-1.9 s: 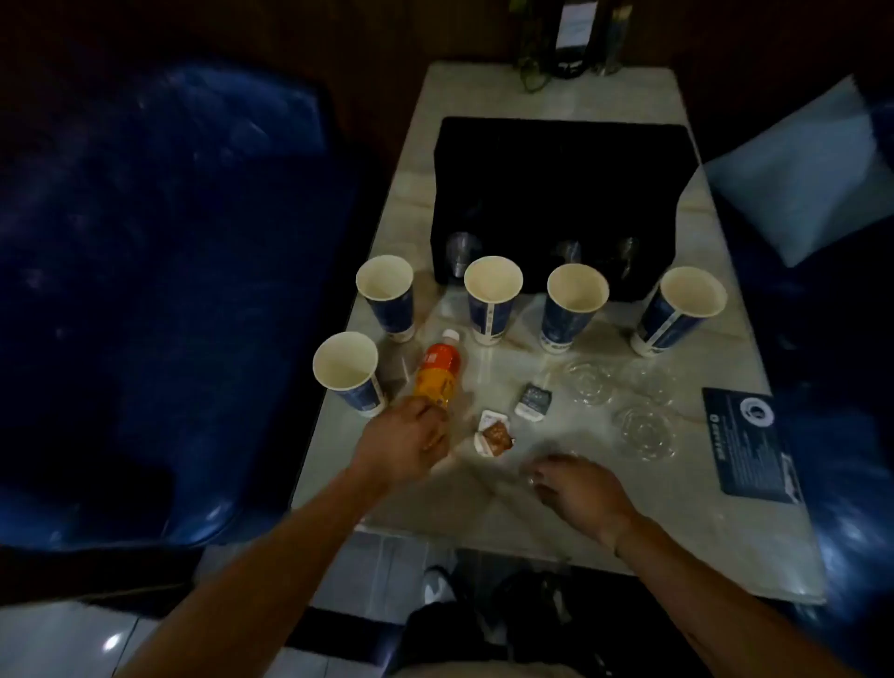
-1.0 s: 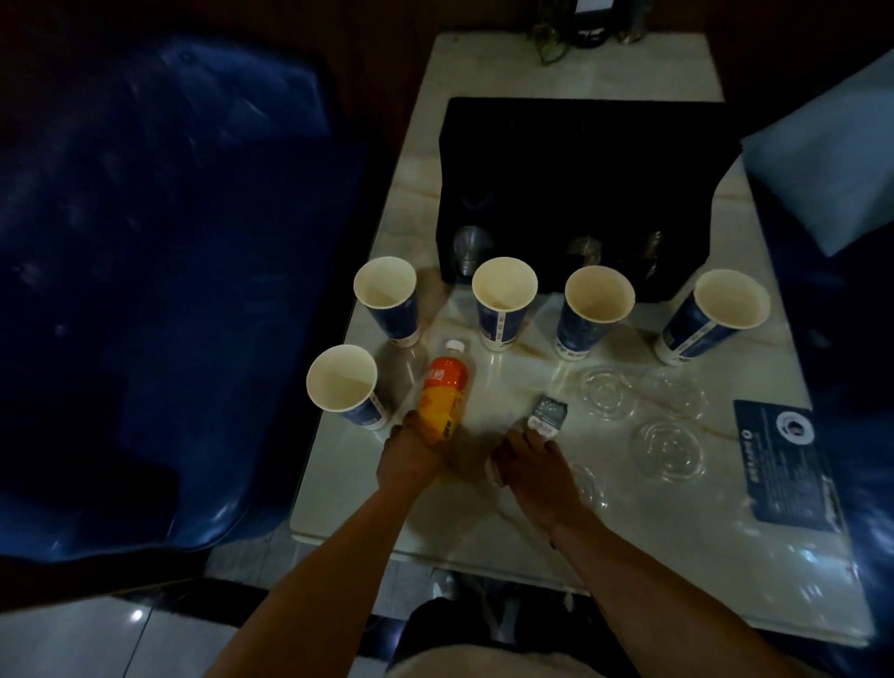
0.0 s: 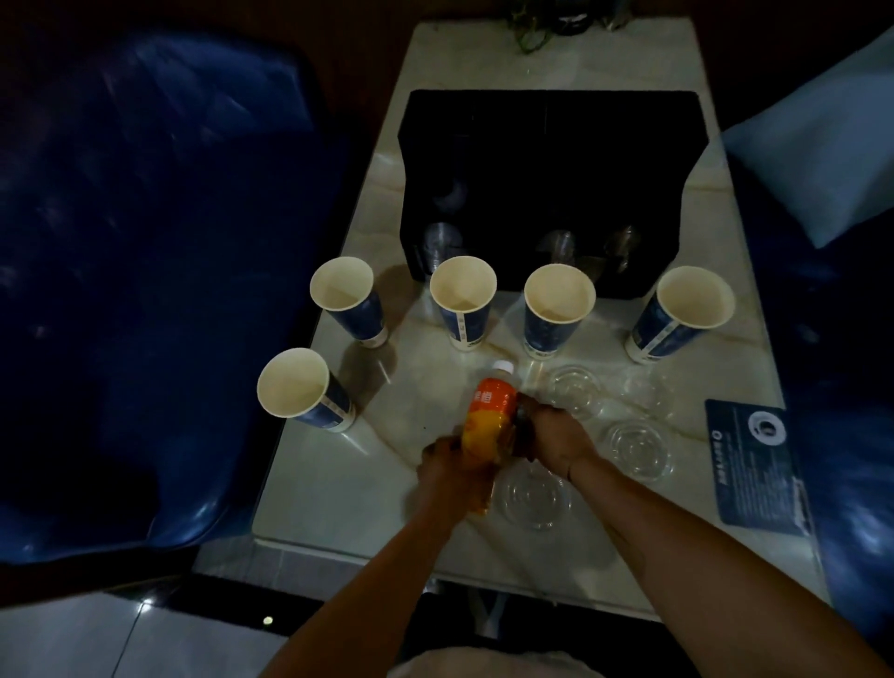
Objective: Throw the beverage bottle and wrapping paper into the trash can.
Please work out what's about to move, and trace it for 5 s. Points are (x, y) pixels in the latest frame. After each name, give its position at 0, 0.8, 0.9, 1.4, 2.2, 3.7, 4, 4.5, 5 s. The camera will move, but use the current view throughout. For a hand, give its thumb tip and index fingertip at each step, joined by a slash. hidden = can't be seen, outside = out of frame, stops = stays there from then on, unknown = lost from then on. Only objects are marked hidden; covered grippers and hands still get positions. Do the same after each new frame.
orange beverage bottle: (489, 426) (474, 418) (464, 417) (457, 433) outside (640, 633) (631, 648) stops
brown and white wrapper: (525, 424) (507, 429) (506, 430) (550, 521) outside outside hidden hidden hidden
gray and white wrapper: (514, 423) (516, 434) (512, 437) (540, 518) outside hidden hidden hidden hidden
left hand: (499, 454)/(477, 449) (491, 452)/(451, 430) (481, 451)/(443, 428) (457, 468)/(441, 443) outside (672, 649)/(651, 632) (672, 659)/(655, 651) outside outside
right hand: (514, 432)/(509, 404) (507, 432)/(513, 418) (507, 434)/(515, 421) (554, 529)/(571, 520) outside outside outside outside outside

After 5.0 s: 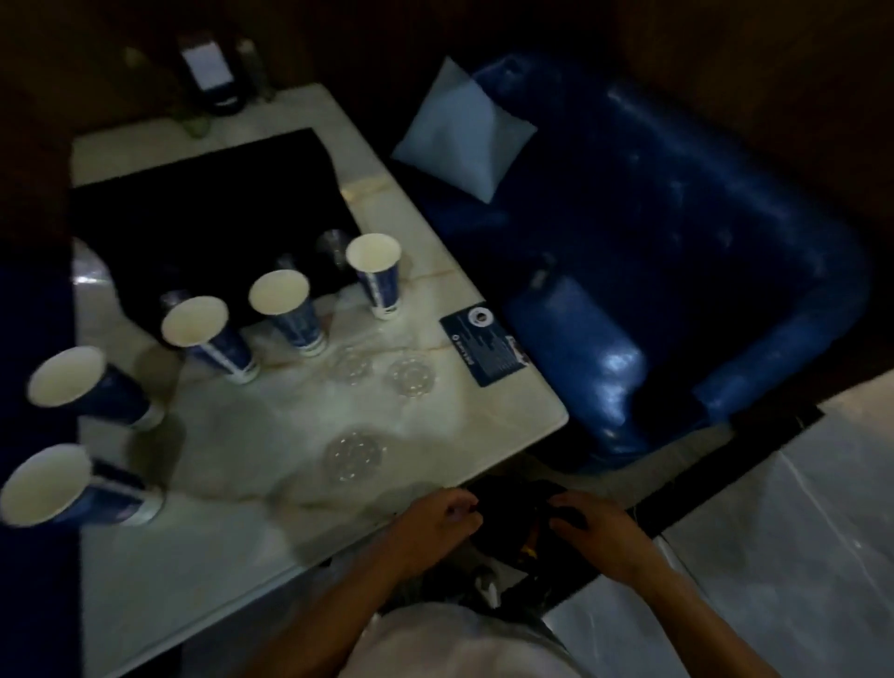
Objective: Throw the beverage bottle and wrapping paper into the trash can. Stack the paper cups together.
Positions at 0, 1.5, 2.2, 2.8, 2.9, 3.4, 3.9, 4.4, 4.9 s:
blue paper cup: (77, 491) (73, 492) (97, 484) (32, 487) (22, 474) (124, 431) (201, 437) (202, 438) (186, 447)
blue paper cup: (95, 389) (95, 389) (83, 398) (190, 446) (200, 454) (206, 446) (227, 435) (232, 438) hidden
left hand: (471, 524)/(466, 511) (34, 507)/(13, 467) (87, 495)/(42, 435) (26, 477)/outside (5, 464)/outside (132, 432)/(84, 373) (219, 440)/(184, 401) (227, 441)/(195, 406) (171, 355)/(171, 342)
right hand: (546, 518)/(540, 496) (83, 417)/(74, 376) (71, 420)/(51, 360) (176, 483)/(153, 410) (185, 490)/(164, 417) (154, 485)/(156, 413) (185, 471)/(163, 418) (205, 471)/(183, 424) (240, 335)/(242, 321)

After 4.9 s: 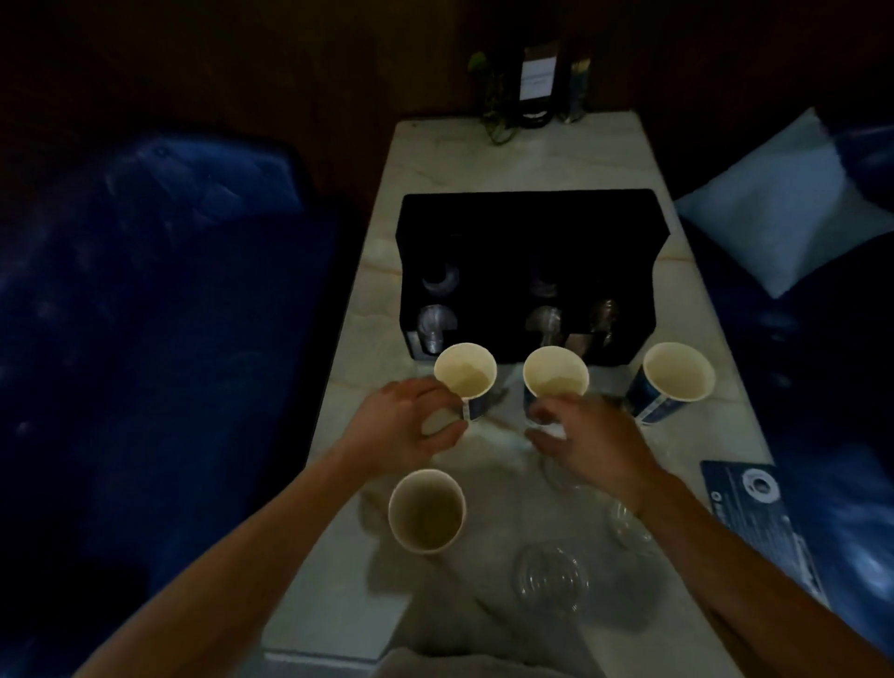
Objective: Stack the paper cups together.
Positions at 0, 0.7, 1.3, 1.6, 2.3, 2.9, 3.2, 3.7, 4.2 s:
blue paper cup: (465, 377) (472, 377) (405, 392) (381, 448) (433, 504) (430, 514) (430, 513) hidden hidden
blue paper cup: (555, 380) (545, 386) (510, 438) (505, 458) (506, 475) (508, 472) (502, 448) (437, 503) (429, 512)
left hand: (459, 424)/(458, 402) (478, 408)/(488, 351) (414, 415)/(408, 334) (395, 475)/(385, 375) (456, 542)/(441, 458) (461, 561)/(420, 462) (462, 565)/(421, 465) (463, 560)/(430, 466) (451, 565)/(428, 476)
right hand: (526, 430)/(528, 408) (530, 415)/(537, 350) (493, 478)/(496, 405) (492, 503)/(491, 426) (491, 520)/(495, 440) (480, 513)/(497, 432) (470, 498)/(495, 396) (415, 558)/(411, 458) (392, 557)/(410, 467)

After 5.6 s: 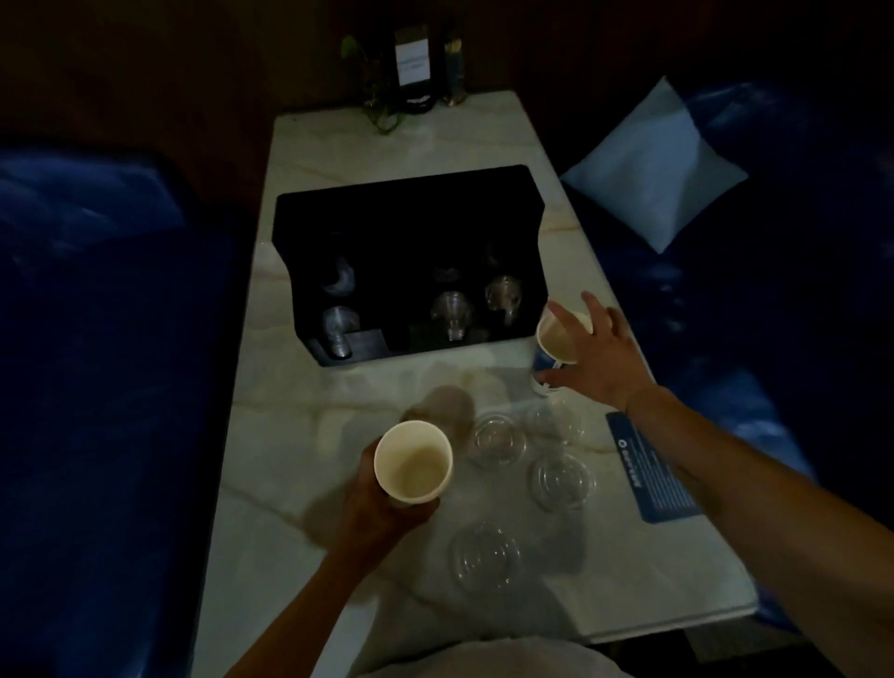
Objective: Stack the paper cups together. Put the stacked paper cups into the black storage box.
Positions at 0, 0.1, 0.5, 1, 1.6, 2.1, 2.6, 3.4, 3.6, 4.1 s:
blue paper cup: hidden hidden hidden hidden hidden hidden (355, 461) (286, 345) (281, 310) (248, 153)
blue paper cup: (559, 347) (552, 343) (541, 332) (432, 394) (412, 449) (408, 454) (396, 423) (375, 350) (361, 336) (287, 231)
left hand: (441, 503)/(397, 433) (445, 495)/(401, 427) (449, 494)/(410, 423) (448, 489)/(431, 445) (445, 497)/(407, 436) (433, 499)/(403, 433) (395, 488)/(379, 427) (249, 341)/(252, 328) (246, 280)/(243, 259) (241, 103)/(231, 63)
right hand: (541, 375)/(555, 303) (542, 371)/(550, 305) (526, 351)/(536, 291) (417, 443)/(413, 340) (389, 490)/(391, 416) (383, 497)/(391, 419) (361, 458)/(380, 379) (328, 368)/(356, 319) (320, 369)/(345, 306) (337, 191)/(352, 163)

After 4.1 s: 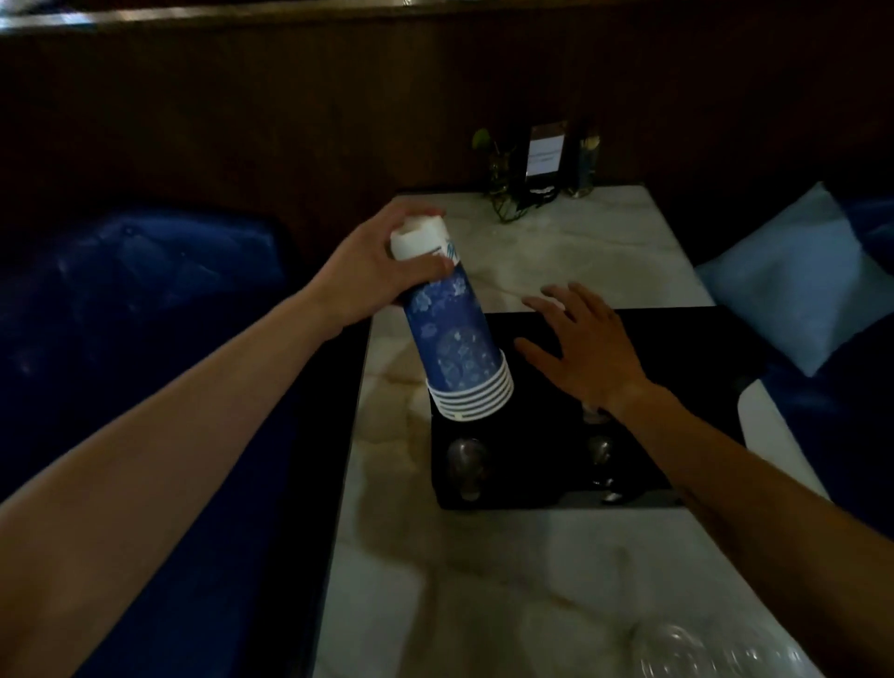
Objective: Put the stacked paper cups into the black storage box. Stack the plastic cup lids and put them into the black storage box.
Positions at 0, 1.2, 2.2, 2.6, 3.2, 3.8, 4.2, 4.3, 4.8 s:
blue paper cup: (450, 319) (473, 364) (474, 380) stops
left hand: (449, 259)/(444, 212) (470, 365)/(483, 325) (469, 378)/(486, 356) (467, 383)/(486, 347) (488, 595)/(481, 554) outside outside outside outside
right hand: (518, 343)/(528, 302) (508, 348)/(517, 307) (509, 350)/(517, 309) (510, 352)/(517, 311) (624, 663)/(623, 621) outside outside outside outside

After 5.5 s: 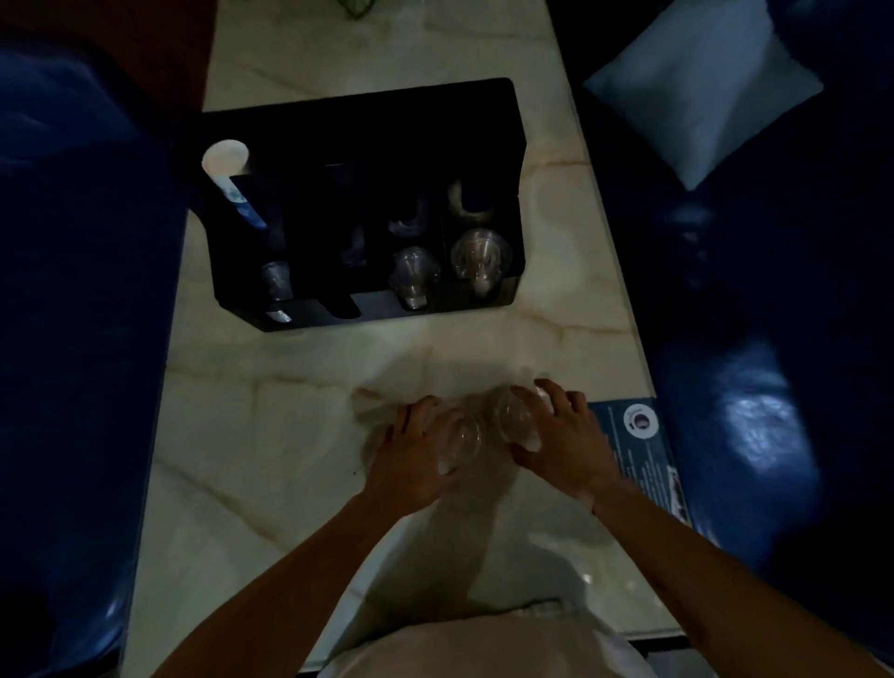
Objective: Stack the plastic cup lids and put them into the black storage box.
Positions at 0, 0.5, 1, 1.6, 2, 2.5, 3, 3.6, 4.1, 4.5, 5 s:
clear plastic cup lid: (451, 439) (450, 432) (434, 455) (449, 465) (468, 465) (469, 459) (471, 454) (460, 453) (368, 456) (271, 381) (259, 268)
clear plastic cup lid: (521, 415) (524, 414) (494, 446) (472, 465) (474, 468) (473, 462) (474, 457) (460, 457) (362, 459) (261, 382) (248, 267)
clear plastic cup lid: (454, 442) (450, 434) (434, 456) (449, 467) (470, 467) (470, 461) (473, 457) (459, 456) (362, 458) (261, 382) (247, 267)
clear plastic cup lid: (520, 418) (524, 417) (494, 449) (472, 468) (474, 470) (473, 463) (474, 459) (460, 458) (362, 460) (260, 383) (248, 268)
left hand: (465, 473)/(454, 410) (466, 465)/(463, 405) (451, 494)/(431, 431) (460, 504)/(448, 444) (482, 500)/(475, 440) (485, 509)/(465, 445) (480, 496)/(468, 439) (458, 497)/(450, 453) (359, 495)/(352, 442) (258, 419)/(254, 364) (239, 307)/(245, 247)
right hand: (510, 453)/(519, 388) (513, 456)/(512, 395) (488, 488)/(497, 428) (490, 518)/(528, 440) (502, 530)/(537, 448) (504, 528)/(538, 447) (505, 533)/(538, 446) (501, 534)/(540, 441) (395, 497)/(427, 428) (328, 465)/(339, 369) (330, 465)/(337, 363)

